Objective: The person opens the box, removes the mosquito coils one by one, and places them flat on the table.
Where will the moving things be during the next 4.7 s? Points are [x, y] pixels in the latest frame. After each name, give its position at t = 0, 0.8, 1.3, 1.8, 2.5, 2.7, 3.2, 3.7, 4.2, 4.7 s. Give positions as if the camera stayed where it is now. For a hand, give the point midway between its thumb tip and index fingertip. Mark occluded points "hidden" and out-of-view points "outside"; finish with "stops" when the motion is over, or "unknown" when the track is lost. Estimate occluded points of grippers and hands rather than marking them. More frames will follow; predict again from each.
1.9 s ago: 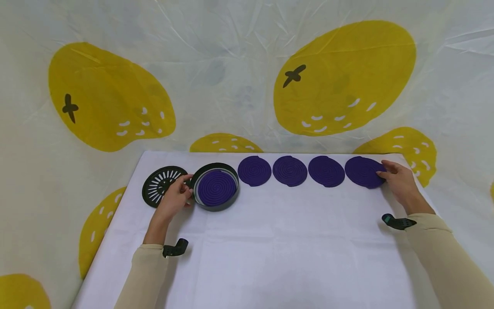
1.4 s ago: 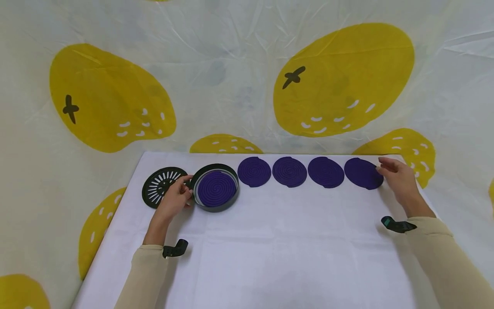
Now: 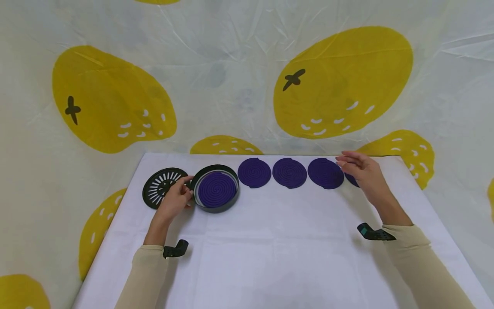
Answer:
right hand: [347, 158] [312, 163] [294, 166] [278, 168] [259, 174] [253, 176] [238, 182] [229, 184] [225, 184] [223, 182]

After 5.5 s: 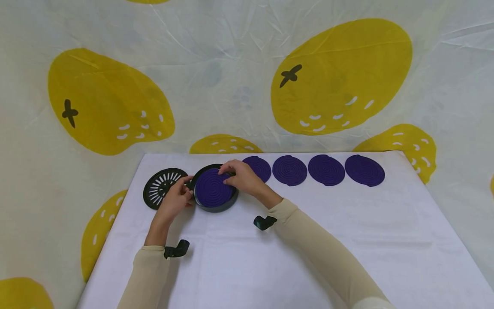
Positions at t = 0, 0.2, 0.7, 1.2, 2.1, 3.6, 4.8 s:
purple mosquito coil: [214, 187] [213, 188] [216, 186] [223, 182] [243, 186] [256, 201] [256, 205]
right hand: [226, 179] [226, 183] [229, 181] [238, 174] [259, 178] [270, 192] [272, 194]

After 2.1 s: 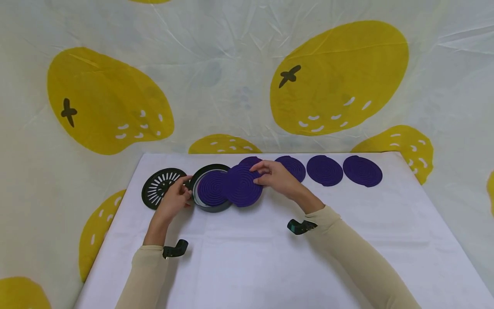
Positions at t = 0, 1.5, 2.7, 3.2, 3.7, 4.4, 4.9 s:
purple mosquito coil: [242, 185] [255, 201] [254, 205] stops
right hand: [257, 177] [269, 191] [271, 194] [271, 194] [269, 189] [252, 183] [240, 179]

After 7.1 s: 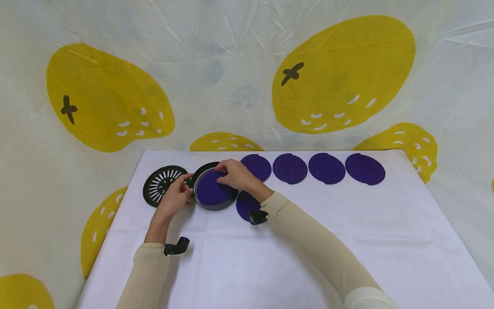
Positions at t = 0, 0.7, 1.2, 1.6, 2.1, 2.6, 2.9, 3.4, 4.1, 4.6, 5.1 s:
purple mosquito coil: [215, 187] [214, 187] [214, 184] [219, 181] [230, 180] [243, 182] [251, 184] [262, 187] [272, 188] [280, 190] [288, 191]
right hand: [221, 176] [223, 173] [225, 179] [231, 175] [244, 173] [257, 174] [265, 175] [276, 178] [287, 178] [296, 179] [303, 178]

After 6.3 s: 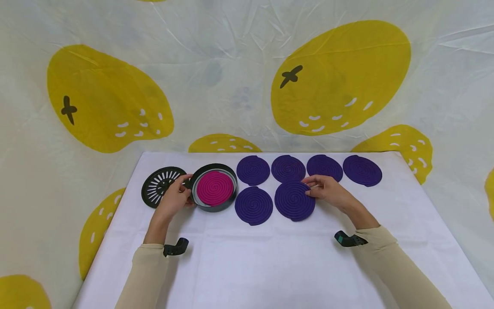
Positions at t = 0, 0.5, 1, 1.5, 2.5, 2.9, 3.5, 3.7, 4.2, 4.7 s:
right hand: [310, 189] [311, 192] [311, 192] [310, 184] [291, 177] [279, 178] [264, 180] [259, 180] [248, 182] [235, 183]

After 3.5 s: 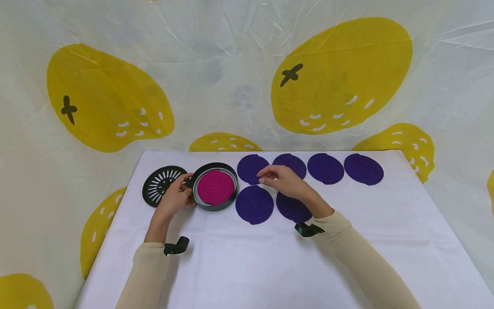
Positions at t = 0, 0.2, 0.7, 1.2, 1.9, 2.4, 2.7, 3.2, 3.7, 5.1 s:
right hand: [264, 180] [259, 181] [248, 182] [235, 183] [224, 179] [221, 178] stops

